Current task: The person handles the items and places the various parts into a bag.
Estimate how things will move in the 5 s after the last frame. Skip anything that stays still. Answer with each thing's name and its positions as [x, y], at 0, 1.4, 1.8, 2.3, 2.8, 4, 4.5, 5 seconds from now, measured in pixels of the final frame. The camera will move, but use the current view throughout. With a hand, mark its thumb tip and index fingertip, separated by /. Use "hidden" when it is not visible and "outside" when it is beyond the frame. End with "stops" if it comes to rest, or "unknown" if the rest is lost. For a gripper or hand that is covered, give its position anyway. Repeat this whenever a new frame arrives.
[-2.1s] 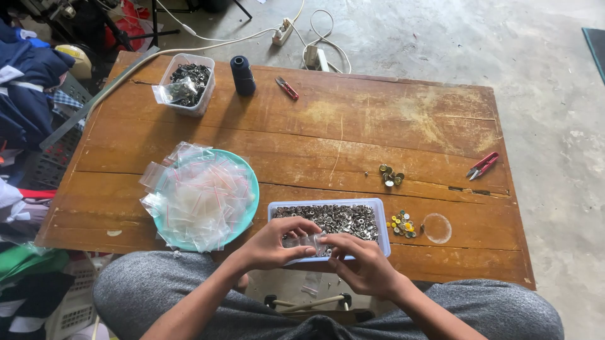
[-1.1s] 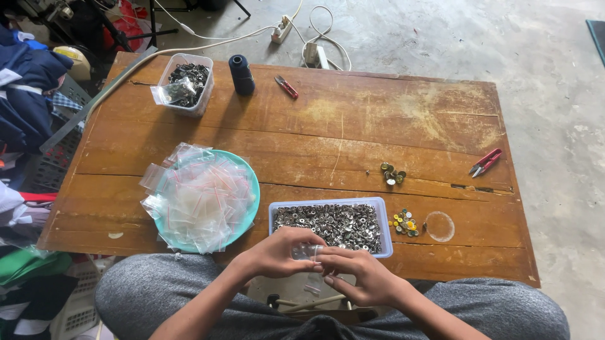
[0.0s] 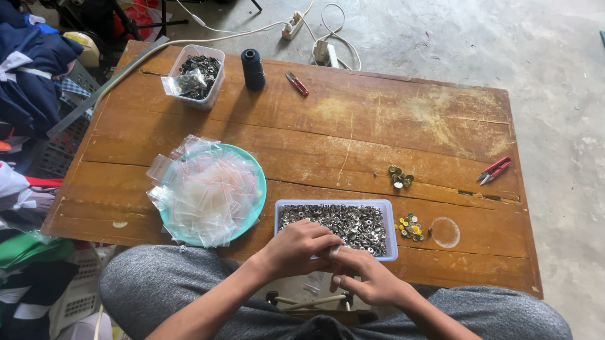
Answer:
small clear zip bag: [332, 250] [327, 238] [331, 249] [320, 239] [306, 217] [319, 237] stops
left hand: [338, 266]/[337, 245] [328, 262]/[330, 220] [331, 256]/[337, 239] [327, 247]/[330, 226] [317, 230]/[316, 196] [329, 250]/[329, 225] stops
right hand: [332, 279]/[324, 269] [335, 264]/[319, 241] [328, 277]/[315, 251] [342, 256]/[330, 245] [340, 242]/[329, 223] [347, 226]/[339, 224] [337, 248]/[334, 211] [347, 238]/[333, 213]

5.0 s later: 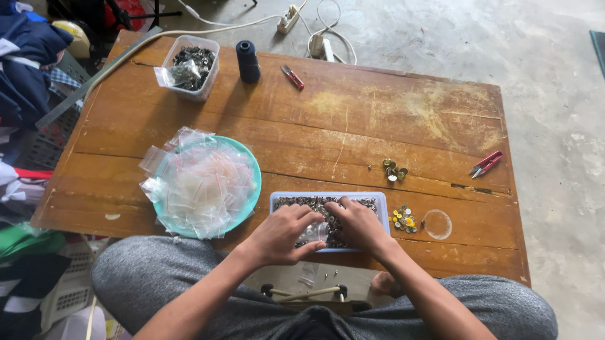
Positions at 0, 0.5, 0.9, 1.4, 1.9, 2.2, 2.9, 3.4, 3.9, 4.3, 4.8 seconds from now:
small clear zip bag: [315, 232] [311, 226] [310, 225] [315, 222] [308, 211] [309, 209] [291, 203] [293, 203] [297, 207] stops
left hand: [323, 243]/[325, 219] [320, 238]/[320, 213] [319, 236]/[318, 212] [323, 231]/[323, 211] [318, 217]/[312, 202] [318, 215]/[312, 199] [305, 204]/[301, 189] [306, 207]/[300, 190] [311, 213]/[303, 194] stops
right hand: [342, 233]/[328, 208] [339, 222]/[330, 208] [328, 219]/[326, 208] [331, 214]/[326, 210] [335, 209]/[324, 200] [339, 212]/[329, 199] [302, 237]/[293, 225] [338, 232]/[331, 228] [365, 178]/[361, 170] [365, 174]/[361, 171] [383, 171]/[378, 165]

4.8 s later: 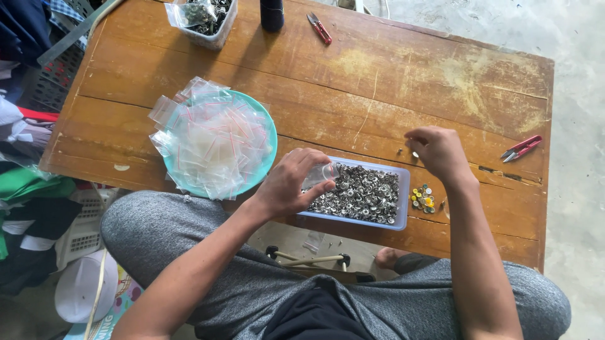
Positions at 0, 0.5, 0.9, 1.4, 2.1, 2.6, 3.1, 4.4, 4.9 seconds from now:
small clear zip bag: [321, 175] [324, 176] [327, 183] [329, 189] [327, 190] [330, 192] [329, 195] [334, 189] [334, 188]
left hand: [334, 185]/[330, 163] [335, 187]/[333, 164] [335, 192]/[336, 169] [335, 198]/[336, 174] [339, 202]/[334, 177] [339, 201]/[337, 177] [341, 204]/[340, 181] [339, 197]/[342, 177] [335, 197]/[339, 183]
right hand: [411, 143]/[407, 136] [401, 150]/[401, 146] [376, 185]/[366, 175] [354, 205]/[352, 191] [362, 189]/[355, 181] [358, 191]/[348, 180] [360, 190]/[354, 178] [359, 201]/[356, 194] [350, 204]/[355, 200]

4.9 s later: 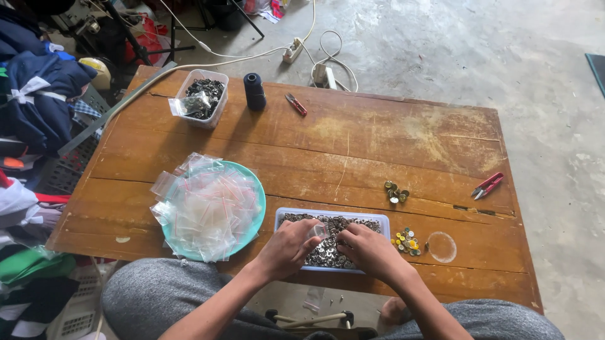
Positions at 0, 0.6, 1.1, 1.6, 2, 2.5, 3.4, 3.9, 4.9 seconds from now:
small clear zip bag: [318, 232] [317, 234] [320, 237] [320, 239] [319, 242] [321, 241] [323, 240] [319, 245] [319, 245]
left hand: [318, 240]/[322, 228] [323, 242]/[324, 223] [329, 248]/[325, 226] stops
right hand: [337, 248]/[342, 244] [346, 244]/[345, 242] [340, 242]/[341, 241] [344, 240]/[338, 237] [344, 241]/[335, 234] [340, 238]/[331, 230] [343, 233]/[342, 234] [345, 248]/[342, 245] [344, 237]/[335, 233]

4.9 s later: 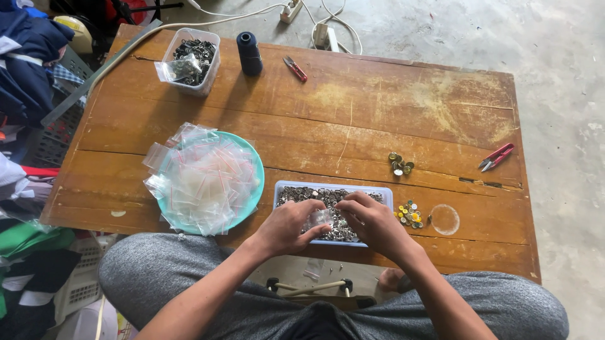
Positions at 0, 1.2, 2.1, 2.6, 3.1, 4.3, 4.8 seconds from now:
small clear zip bag: [319, 220] [320, 216] [317, 217] [319, 221] [321, 221] [318, 216] [307, 198]
left hand: [329, 227]/[326, 207] [328, 223]/[324, 207] [328, 221]/[324, 206] [331, 232]/[329, 207] [330, 231]/[329, 206] [328, 225]/[325, 204] [312, 196]/[316, 191]
right hand: [344, 213]/[336, 208] [349, 212]/[339, 209] [346, 216]/[341, 210] [342, 220]/[336, 212] [344, 216]/[335, 206] [351, 219]/[345, 217] [343, 221]/[344, 201]

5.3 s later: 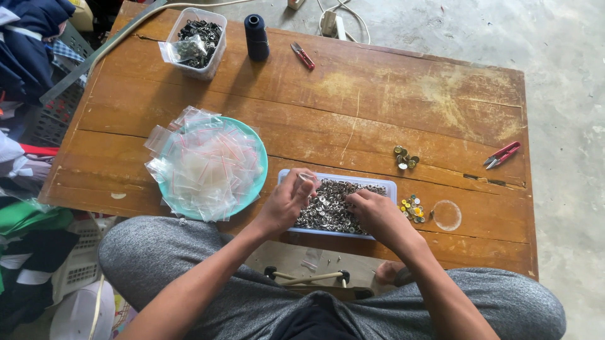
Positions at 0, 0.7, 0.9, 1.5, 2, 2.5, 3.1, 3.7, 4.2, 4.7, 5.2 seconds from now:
small clear zip bag: [303, 184] [320, 200] [321, 201] [323, 205] [326, 209] [327, 207] [317, 194] [321, 200] [322, 204] [323, 207] [321, 210]
left hand: [314, 181]/[316, 179] [330, 208]/[328, 191] [331, 207]/[329, 190] [334, 214]/[330, 193] [337, 220]/[334, 197] [336, 215]/[333, 197] [328, 201]/[323, 187] [334, 213]/[329, 194] [335, 215]/[328, 193] [335, 217]/[329, 195] [336, 219]/[330, 198]
right hand: [361, 209]/[355, 208] [350, 206]/[342, 202] [349, 206]/[342, 199] [349, 204]/[343, 195] [338, 212]/[334, 197] [350, 201]/[345, 192] [338, 220]/[329, 202] [348, 207]/[343, 202] [351, 200]/[343, 197] [344, 205]/[334, 196] [339, 211]/[333, 201]

